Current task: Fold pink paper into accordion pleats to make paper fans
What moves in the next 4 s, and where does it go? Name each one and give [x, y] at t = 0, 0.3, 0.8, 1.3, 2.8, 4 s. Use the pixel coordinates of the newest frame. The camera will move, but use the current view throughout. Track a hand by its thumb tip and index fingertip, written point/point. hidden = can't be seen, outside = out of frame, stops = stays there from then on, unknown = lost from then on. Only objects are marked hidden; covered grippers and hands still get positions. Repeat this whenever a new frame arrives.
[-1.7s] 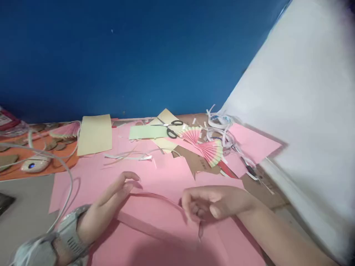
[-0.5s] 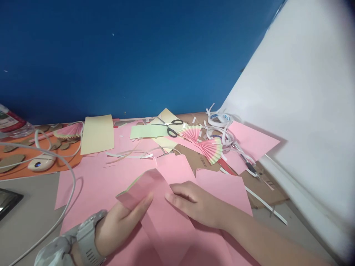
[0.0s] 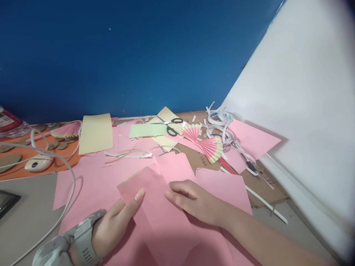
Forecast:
folded pink paper sheet: [160, 213] [162, 215] [160, 207] [160, 207] [168, 204] [168, 206]
right hand: [166, 192]/[185, 200] [168, 194]/[188, 202] [167, 192]/[179, 201] [169, 181]/[182, 195] [174, 187]/[184, 198] [171, 181]/[170, 193]

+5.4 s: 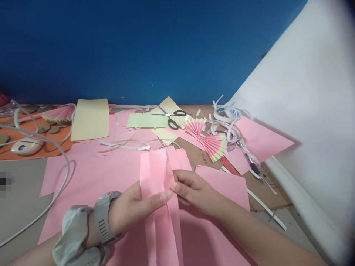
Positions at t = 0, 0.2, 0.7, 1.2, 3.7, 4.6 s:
folded pink paper sheet: [160, 208] [160, 207] [158, 196] [159, 200] [161, 189] [157, 191]
left hand: [173, 192]/[184, 182] [172, 188]/[183, 180] [165, 177]/[170, 181] [175, 190]/[180, 195] [169, 181]/[167, 195] [161, 179]/[158, 195]
right hand: [172, 184]/[182, 191] [170, 183]/[182, 191] [168, 180]/[185, 191] [170, 182]/[183, 195] [170, 174]/[186, 186] [171, 175]/[185, 188]

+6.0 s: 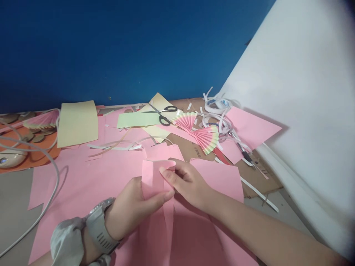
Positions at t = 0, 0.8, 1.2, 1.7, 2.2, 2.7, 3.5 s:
folded pink paper sheet: [157, 213] [159, 216] [159, 216] [163, 217] [163, 219] [155, 223] [154, 223]
left hand: [172, 189]/[174, 190] [174, 189]/[172, 186] [167, 184]/[171, 178] [167, 181]/[166, 192] [171, 187]/[171, 196] [162, 178]/[168, 188] [163, 182]/[163, 193]
right hand: [164, 167]/[173, 181] [170, 160]/[180, 177] [169, 165]/[177, 182] [166, 166]/[181, 181] [172, 163]/[181, 181] [170, 172]/[179, 188] [165, 179]/[173, 194]

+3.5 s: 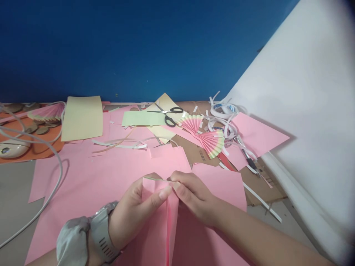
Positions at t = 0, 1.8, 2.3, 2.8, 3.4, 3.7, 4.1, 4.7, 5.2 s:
left hand: [169, 184]/[168, 195] [172, 189]/[171, 186] [172, 185]/[169, 197] [172, 186]/[170, 198] [170, 187]/[183, 185] [168, 181]/[174, 186] [165, 178]/[164, 194] [156, 171]/[149, 190] [161, 176]/[160, 188]
right hand: [172, 182]/[179, 197] [168, 180]/[169, 188] [168, 178]/[170, 183] [167, 179]/[172, 183] [170, 172]/[183, 184] [171, 172]/[183, 185] [169, 173]/[180, 188] [170, 172]/[185, 183] [167, 175]/[181, 187]

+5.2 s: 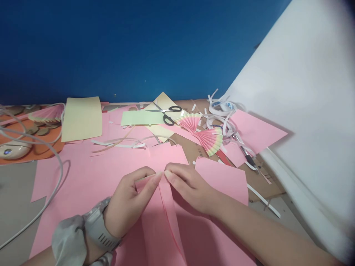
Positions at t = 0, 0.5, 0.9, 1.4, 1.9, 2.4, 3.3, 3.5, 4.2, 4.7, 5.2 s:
folded pink paper sheet: [160, 222] [163, 222] [163, 222] [161, 223] [161, 221] [162, 216] [158, 208] [156, 202] [154, 201] [152, 199] [153, 197]
left hand: [159, 174]/[159, 185] [157, 170]/[155, 184] [158, 170]/[156, 184] [159, 172]/[156, 186] [155, 169]/[153, 182] [147, 167]/[146, 178] [143, 160]/[142, 175] [140, 159]/[140, 173] [137, 158]/[138, 171] [136, 156]/[136, 169] [131, 169]/[150, 176]
right hand: [164, 173]/[179, 184] [156, 178]/[168, 190] [158, 181]/[174, 189] [161, 177]/[179, 187] [158, 181]/[179, 188] [156, 183]/[178, 189] [155, 187]/[174, 191] [154, 185]/[173, 192] [155, 187]/[174, 194] [155, 189]/[174, 193] [158, 185]/[180, 190]

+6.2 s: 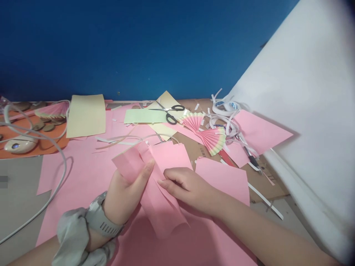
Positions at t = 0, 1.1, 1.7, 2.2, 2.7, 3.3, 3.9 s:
folded pink paper sheet: [151, 187] [146, 181] [152, 171] [154, 181] [155, 182] [157, 187] [155, 180]
left hand: [152, 164]/[152, 166] [149, 157]/[150, 157] [158, 162]/[162, 160] [162, 166]/[169, 166] [162, 170]/[155, 188] [163, 174]/[160, 191] [165, 173]/[164, 186]
right hand: [159, 179]/[181, 187] [160, 179]/[179, 188] [164, 172]/[180, 186] [164, 171]/[181, 185] [163, 174]/[182, 185] [166, 170]/[184, 182] [169, 170]/[184, 183]

